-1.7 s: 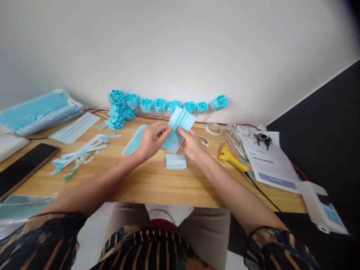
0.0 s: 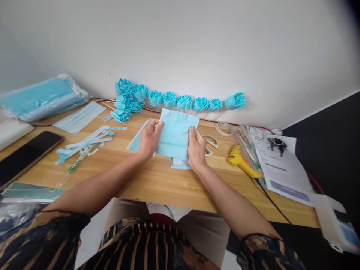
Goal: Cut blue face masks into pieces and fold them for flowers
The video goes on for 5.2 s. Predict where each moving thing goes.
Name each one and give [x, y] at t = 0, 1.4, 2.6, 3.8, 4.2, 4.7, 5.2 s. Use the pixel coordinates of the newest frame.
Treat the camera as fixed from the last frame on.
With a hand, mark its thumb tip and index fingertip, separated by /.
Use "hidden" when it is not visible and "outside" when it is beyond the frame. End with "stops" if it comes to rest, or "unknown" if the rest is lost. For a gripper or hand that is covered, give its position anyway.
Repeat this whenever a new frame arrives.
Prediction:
blue pleated face mask sheet: [176, 134] [177, 139] [179, 131] [179, 126] [183, 127] [183, 125] [179, 125]
left hand: [161, 122]/[161, 128] [165, 121]/[162, 131] [169, 124]/[164, 126] unknown
right hand: [192, 126]/[189, 138] [192, 125]/[190, 135] [197, 124]/[197, 136] [189, 127]/[194, 141] stops

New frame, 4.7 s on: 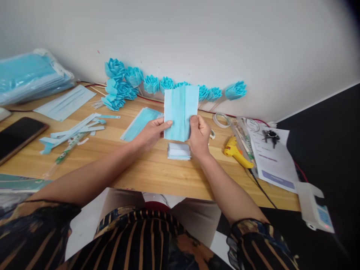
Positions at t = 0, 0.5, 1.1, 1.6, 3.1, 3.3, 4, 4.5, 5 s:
blue pleated face mask sheet: [181, 113] [177, 113] [179, 109] [176, 108] [175, 123] [173, 124] stops
left hand: [174, 119]/[175, 125] [167, 113]/[159, 128] [164, 109]/[158, 124] [162, 107]/[157, 120] unknown
right hand: [194, 115]/[193, 129] [187, 116]/[191, 131] [193, 114]/[194, 129] [192, 114]/[193, 129] [192, 114]/[195, 128] [194, 113]/[191, 125] [186, 114]/[183, 116] [193, 114]/[195, 129] [195, 113]/[196, 128]

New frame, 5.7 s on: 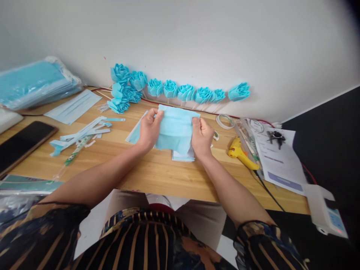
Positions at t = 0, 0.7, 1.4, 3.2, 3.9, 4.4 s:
blue pleated face mask sheet: [175, 130] [176, 127] [178, 128] [175, 114] stops
right hand: [194, 116]/[198, 131] [194, 116]/[196, 131] [197, 115]/[197, 129] [185, 120]/[187, 134] [191, 117]/[194, 134] [193, 118]/[196, 133]

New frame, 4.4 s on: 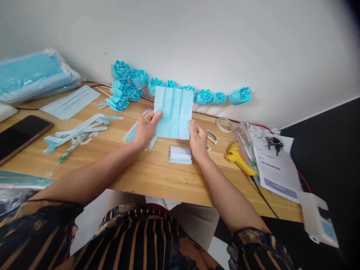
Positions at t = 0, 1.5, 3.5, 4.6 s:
blue pleated face mask sheet: [173, 113] [173, 111] [175, 127] [182, 125]
left hand: [163, 111]/[161, 121] [166, 113]/[166, 114] [167, 114]/[162, 126] [166, 110]/[167, 119]
right hand: [192, 120]/[195, 135] [188, 121]/[189, 135] [193, 118]/[189, 126] [203, 116]/[197, 123]

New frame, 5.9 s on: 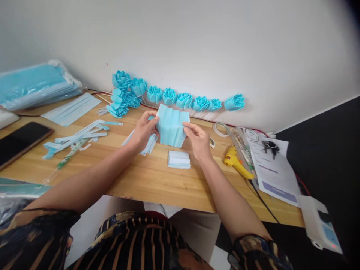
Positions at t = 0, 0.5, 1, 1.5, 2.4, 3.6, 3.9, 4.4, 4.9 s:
blue pleated face mask sheet: [172, 125] [176, 124] [174, 129] [173, 131] [166, 133] [171, 139] [170, 148] [177, 137] [178, 133]
left hand: [161, 118]/[157, 116] [164, 125]/[166, 118] [162, 123]/[163, 123] [163, 121]/[159, 123] [161, 113]/[160, 112] [173, 128]/[172, 132] [180, 138]/[174, 142] [173, 134]/[170, 137] [170, 129]/[165, 130]
right hand: [184, 128]/[182, 125] [185, 128]/[185, 121] [186, 127]/[185, 124] [189, 124]/[188, 128] [177, 135]/[173, 136] [177, 131]/[176, 127] [175, 135]/[173, 130] [188, 126]/[191, 127] [191, 124]/[190, 118]

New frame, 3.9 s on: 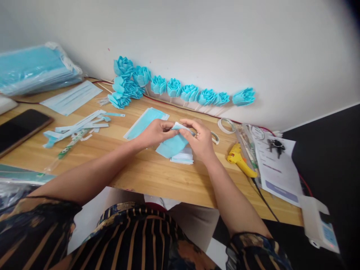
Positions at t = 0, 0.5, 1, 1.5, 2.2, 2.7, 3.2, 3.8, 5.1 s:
blue pleated face mask sheet: [173, 142] [181, 131] [182, 127] [183, 126] [181, 123] [184, 124] stops
left hand: [184, 132]/[178, 136] [177, 127]/[174, 130] [175, 122]/[168, 123] [173, 122]/[170, 122] [170, 116]/[166, 116] [177, 121]/[172, 117] [178, 120]/[172, 123] stops
right hand: [179, 129]/[178, 124] [194, 119]/[196, 121] [196, 118]/[196, 112] [197, 118]/[196, 115] [197, 119]/[194, 118] [201, 116]/[198, 118] [200, 116]/[195, 114] [197, 119]/[195, 124] [197, 119]/[196, 122]

